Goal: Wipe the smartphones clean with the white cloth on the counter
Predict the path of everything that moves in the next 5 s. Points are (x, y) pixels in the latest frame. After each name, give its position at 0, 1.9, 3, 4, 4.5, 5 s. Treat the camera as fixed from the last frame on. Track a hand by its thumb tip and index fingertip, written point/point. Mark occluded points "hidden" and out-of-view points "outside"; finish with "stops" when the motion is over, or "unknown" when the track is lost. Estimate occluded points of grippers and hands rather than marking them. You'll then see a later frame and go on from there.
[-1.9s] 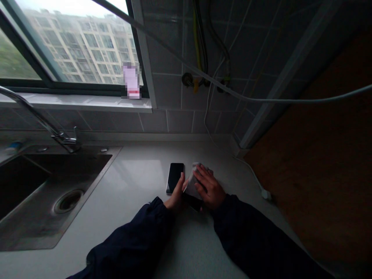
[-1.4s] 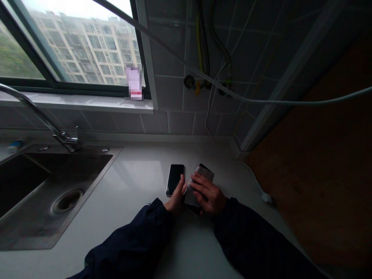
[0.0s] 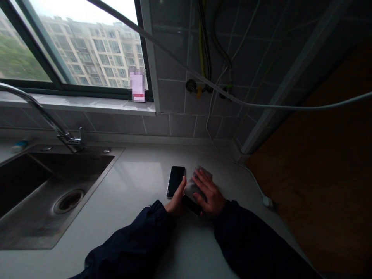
left hand: (187, 176)/(203, 178) (192, 183)/(200, 176) (192, 182)/(198, 174) (188, 183)/(200, 181) (187, 176)/(199, 175) (185, 175)/(200, 178)

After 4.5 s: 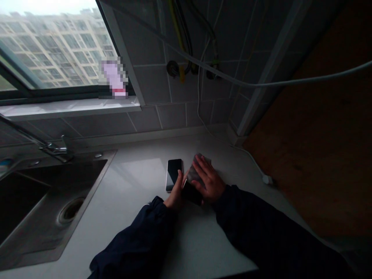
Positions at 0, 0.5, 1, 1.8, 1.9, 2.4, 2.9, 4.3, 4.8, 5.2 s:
white cloth: (199, 170) (195, 177) (193, 183) (200, 175) (201, 175) (199, 173) (195, 181) (193, 184) stops
right hand: (193, 182)/(192, 162) (190, 191)/(186, 171) (187, 203)/(180, 182) (195, 179)/(192, 164) (196, 178)/(192, 164) (194, 182)/(190, 166) (190, 191)/(184, 174) (189, 202)/(179, 184) (192, 195)/(183, 180) (191, 195)/(182, 180)

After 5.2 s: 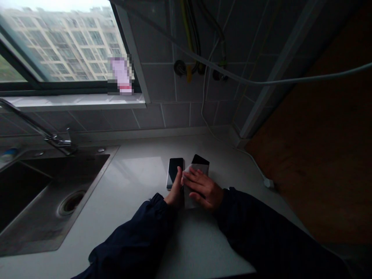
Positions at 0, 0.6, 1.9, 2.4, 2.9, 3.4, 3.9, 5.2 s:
white cloth: (195, 184) (198, 175) (197, 180) (198, 178) (197, 178) stops
right hand: (192, 194)/(183, 178) (194, 184)/(189, 169) (192, 190)/(185, 175) (192, 187)/(187, 172) (193, 188)/(186, 174) (191, 193)/(183, 178) (192, 192)/(185, 176) (191, 191)/(185, 175)

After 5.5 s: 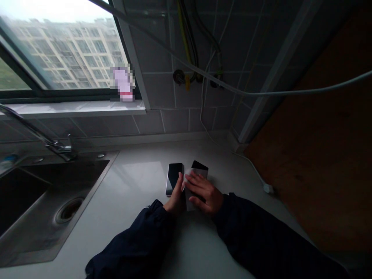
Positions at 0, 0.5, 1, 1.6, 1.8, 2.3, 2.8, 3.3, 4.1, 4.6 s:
white cloth: (195, 188) (196, 185) (201, 177) (196, 183) (193, 187) (198, 176) (199, 178) (197, 180) (197, 185) (194, 189)
right hand: (190, 198)/(184, 181) (191, 194)/(185, 178) (195, 186)/(190, 170) (193, 194)/(186, 176) (190, 212)/(180, 198) (196, 184)/(192, 169) (195, 187)/(189, 173) (194, 188)/(189, 173) (193, 194)/(186, 179) (187, 209)/(181, 187)

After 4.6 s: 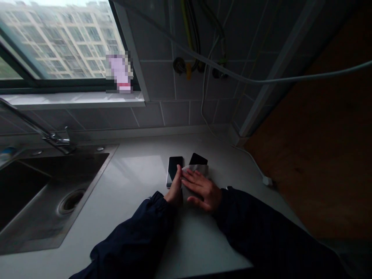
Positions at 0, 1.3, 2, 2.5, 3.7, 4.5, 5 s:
white-backed smartphone: (195, 176) (191, 166) (191, 161) (185, 170) (188, 168) (186, 168) hidden
white cloth: (194, 181) (196, 177) (210, 177) (208, 183) (197, 174) (191, 180) (195, 174)
left hand: (181, 165)/(197, 167) (188, 166)/(185, 157) (198, 179)/(192, 159) (195, 179)/(191, 158) (190, 172)/(196, 169) (185, 169)/(197, 171) unknown
right hand: (188, 200)/(181, 180) (191, 188)/(191, 167) (205, 161)/(204, 163) (200, 167)/(195, 169) (199, 193)/(189, 167) (201, 189)/(189, 175) (201, 195)/(198, 161)

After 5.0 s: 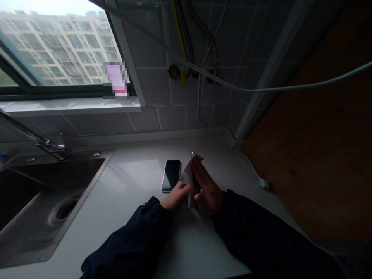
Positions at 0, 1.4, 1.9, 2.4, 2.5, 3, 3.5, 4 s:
white-backed smartphone: hidden (195, 186) (187, 176) (184, 175) (183, 175) (188, 169) (192, 171) (194, 170)
white cloth: (191, 178) (203, 174) (189, 173) (189, 172) (191, 173) (200, 183) (206, 193) (208, 196)
right hand: (197, 200)/(193, 165) (211, 171)/(204, 158) (193, 199)/(185, 175) (192, 199)/(185, 180) (189, 202)/(185, 180) (195, 181)/(191, 169) (199, 172)/(197, 166) (197, 177)/(198, 171)

